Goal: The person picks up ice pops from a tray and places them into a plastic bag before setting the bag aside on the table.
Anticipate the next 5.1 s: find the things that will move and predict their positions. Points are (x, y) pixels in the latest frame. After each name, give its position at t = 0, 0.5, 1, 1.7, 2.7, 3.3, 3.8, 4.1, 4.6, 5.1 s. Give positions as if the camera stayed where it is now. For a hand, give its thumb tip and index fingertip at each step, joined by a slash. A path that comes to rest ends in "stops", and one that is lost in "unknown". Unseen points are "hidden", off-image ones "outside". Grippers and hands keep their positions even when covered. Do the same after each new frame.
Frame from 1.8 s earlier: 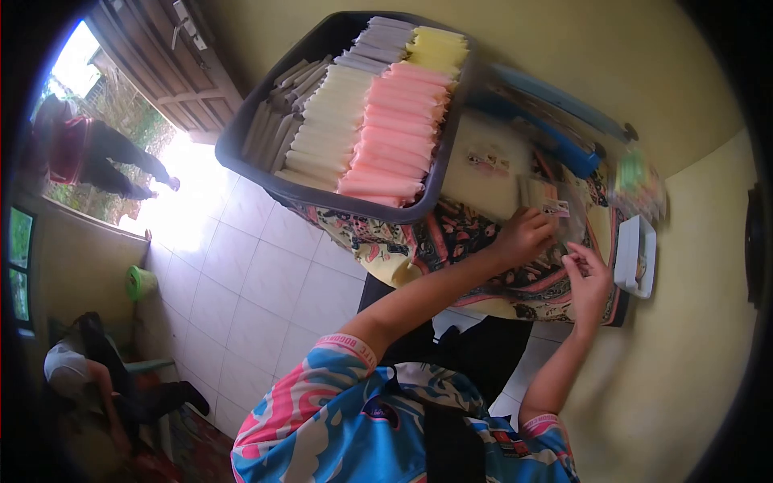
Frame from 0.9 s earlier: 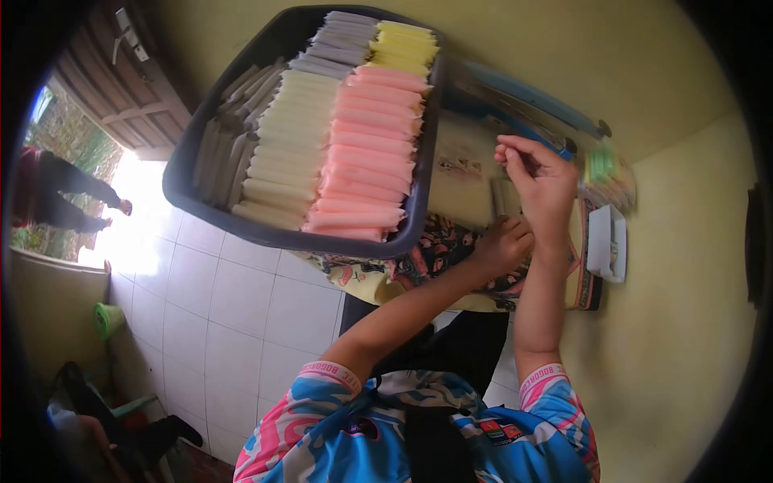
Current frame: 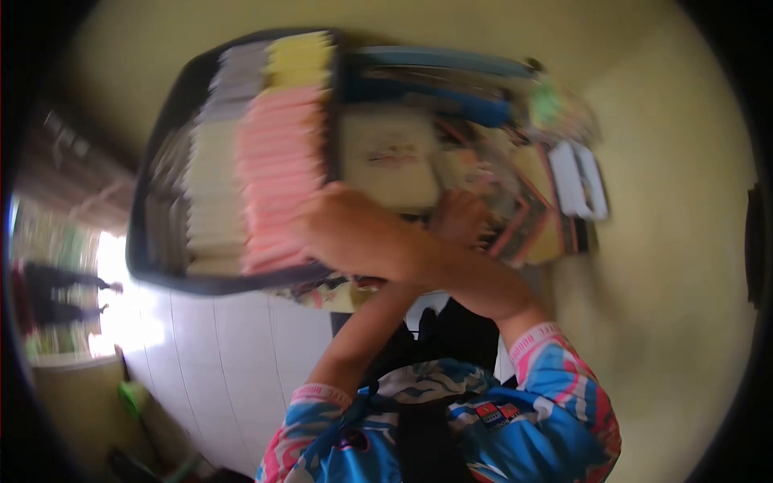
clear labelled plastic bag of ice pops: (477, 181) (486, 185) (469, 178) (447, 170) (439, 172) (460, 171) (477, 171) (493, 179) (500, 184) (496, 184)
yellow ice pop: hidden hidden hidden hidden (289, 36) (290, 39) (413, 46) (544, 152) (547, 201) (551, 205)
yellow ice pop: hidden hidden hidden hidden (291, 43) (288, 46) (409, 53) (539, 157) (540, 205) (538, 210)
left hand: (484, 219)/(481, 215) (486, 218)/(482, 212) (485, 213)/(483, 204) (481, 221)/(483, 210) (481, 220)/(486, 204) (485, 218)/(489, 197) (484, 214)/(482, 210) (488, 218)/(487, 212) (486, 222)/(494, 216) (489, 224)/(493, 216)
right hand: (314, 248)/(318, 239) (348, 265)/(335, 245) (387, 183)/(377, 164) (322, 83)/(311, 75) (311, 38)/(308, 30) (308, 44)/(302, 37) (438, 59)/(435, 41) (555, 169)/(556, 155) (550, 217)/(553, 208) (555, 218)/(559, 210)

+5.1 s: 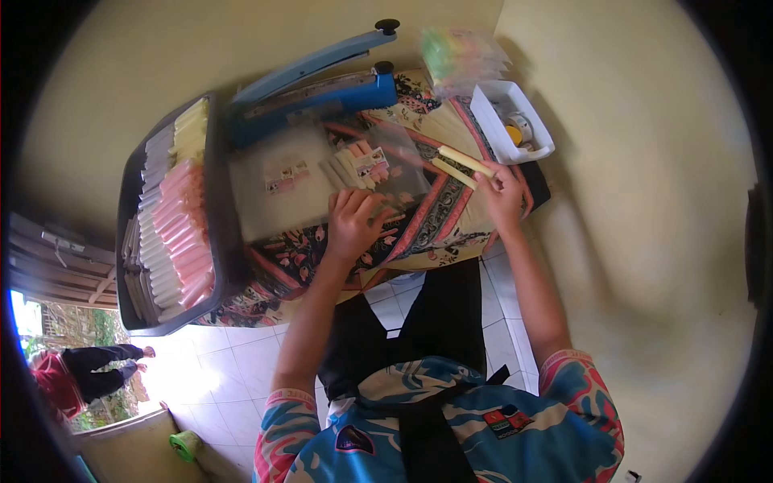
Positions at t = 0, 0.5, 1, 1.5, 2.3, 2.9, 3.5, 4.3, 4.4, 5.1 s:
yellow ice pop: (466, 161) (473, 184) (438, 221) (423, 219) hidden hidden hidden hidden hidden hidden
left hand: (385, 209)/(380, 200) (377, 209)/(383, 202) (391, 222)/(393, 214) (401, 224)/(394, 197) (387, 200)/(395, 172) (382, 204)/(394, 176) (384, 203)/(396, 177) (388, 199)/(401, 180) stops
right hand: (477, 174)/(482, 163) (478, 175)/(477, 172) (446, 233)/(440, 223) (434, 243)/(428, 234) (388, 201)/(385, 176) (386, 197)/(392, 190) (373, 187)/(367, 155) (384, 201)/(382, 176) (381, 201)/(378, 179) (461, 190)/(466, 179)

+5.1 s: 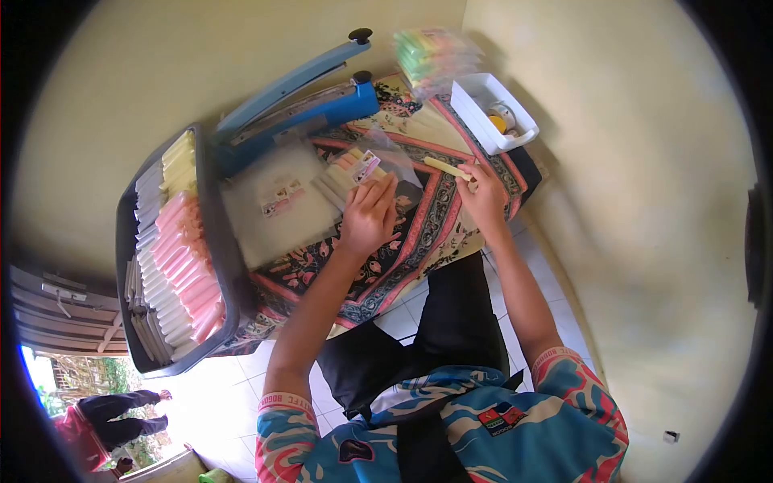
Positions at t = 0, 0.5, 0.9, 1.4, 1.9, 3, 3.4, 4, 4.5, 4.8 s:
yellow ice pop: (448, 169) (459, 186) (409, 232) (413, 197) (386, 164) (423, 258) (376, 170) hidden hidden hidden
left hand: (390, 202)/(394, 180) (384, 208)/(393, 190) (382, 203)/(386, 182) (381, 204)/(387, 178) (382, 202)/(387, 179) (374, 196)/(376, 173) (372, 197)/(379, 172) (372, 198)/(380, 172) (375, 201)/(387, 175) (379, 202)/(389, 177)
right hand: (457, 184)/(459, 173) (467, 205)/(474, 195) (413, 238)/(412, 232) (425, 225)/(421, 209) (390, 197)/(384, 176) (417, 241)/(410, 234) (383, 200)/(376, 180) (375, 191)/(372, 183) (368, 180)/(366, 157) (373, 180)/(366, 159)

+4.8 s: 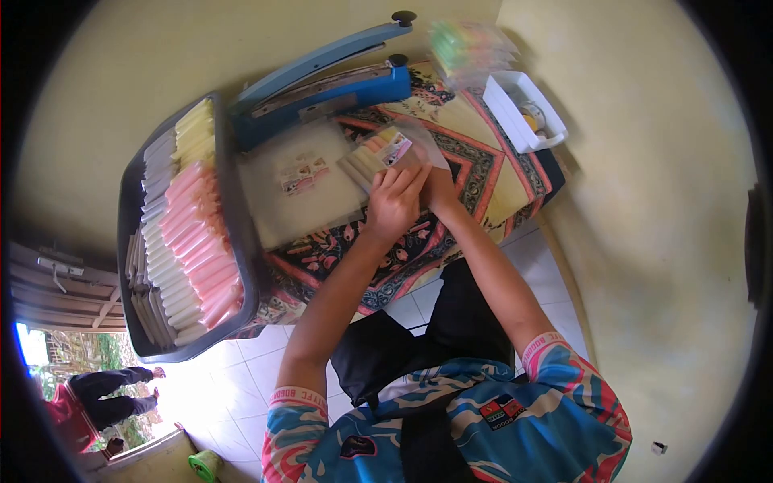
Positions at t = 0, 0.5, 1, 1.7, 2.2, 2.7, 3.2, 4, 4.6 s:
clear labelled plastic bag of ice pops: (393, 152) (389, 155) (389, 160) (389, 157) (390, 160) (388, 159) (394, 163) (397, 179) (400, 177)
left hand: (413, 188)/(427, 164) (414, 192)/(427, 167) (413, 194)/(432, 172) (417, 197)/(436, 185) (419, 197)/(435, 189) (401, 212)/(415, 186) (383, 206)/(392, 188) (194, 264)/(201, 246) (156, 177)/(156, 166)
right hand: (406, 166)/(401, 144) (400, 173)/(393, 151) (404, 172)/(401, 149) (399, 190)/(395, 175) (400, 188)/(397, 179) (397, 183)/(390, 171) (411, 193)/(410, 165) (446, 219)/(443, 211) (451, 216)/(451, 209)

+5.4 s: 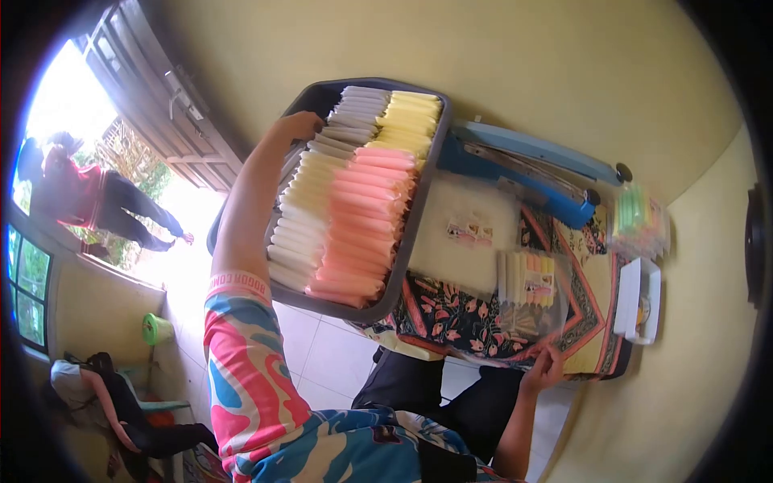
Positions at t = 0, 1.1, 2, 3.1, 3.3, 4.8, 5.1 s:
green ice pop: hidden hidden hidden (332, 151) (333, 146) hidden (316, 103)
left hand: (311, 139)/(319, 131) (327, 121)/(334, 115) (323, 154)/(330, 134) (315, 141)/(324, 125) (313, 130)/(318, 113) (337, 111)/(337, 115) (321, 87)/(324, 88)

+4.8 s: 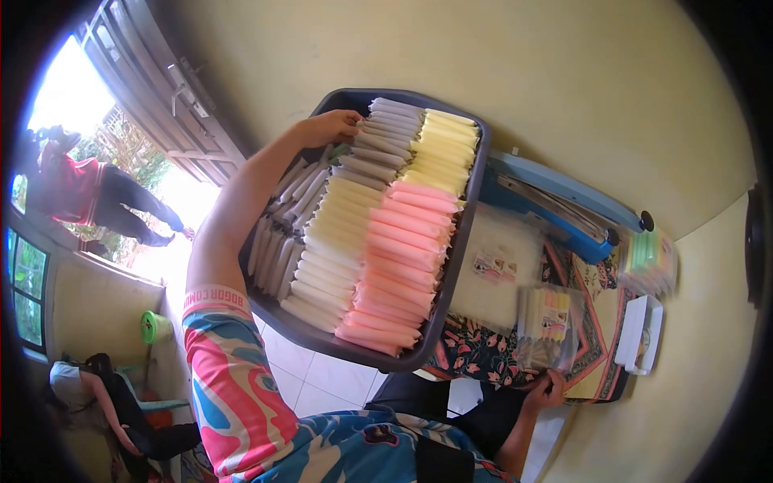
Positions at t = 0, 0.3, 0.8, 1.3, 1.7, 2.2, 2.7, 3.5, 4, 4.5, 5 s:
clear labelled plastic bag of ice pops: (548, 327) (549, 328) (548, 327) (548, 329) (548, 330) (554, 334) (572, 354) (568, 335) (572, 340) (566, 336) (560, 333)
green ice pop: hidden (341, 115) (342, 119) (343, 122) (343, 125) (292, 148) (519, 424) (561, 392) (565, 375) (568, 358) (571, 341)
green ice pop: (339, 152) (339, 152) hidden hidden hidden (300, 176) (499, 414) (557, 357) (572, 356) (562, 359) (551, 360)
left hand: (364, 127)/(364, 130) (347, 97)/(350, 98) (350, 148)/(350, 141) (346, 159)/(343, 159) (340, 134)/(336, 127) (285, 147)/(286, 118) (515, 434)/(531, 422) (559, 362)/(563, 356) (573, 361)/(576, 354) (559, 368)/(570, 355) (545, 365)/(554, 358)
right hand: (551, 376)/(550, 370) (551, 375)/(550, 371) (552, 376)/(550, 371) (550, 376)/(549, 371) (550, 375)/(549, 372) (549, 382)/(553, 377) (531, 429)/(535, 419) (549, 411)/(557, 412) (560, 373)/(569, 371) (557, 369)/(568, 360) (559, 364)/(574, 351)

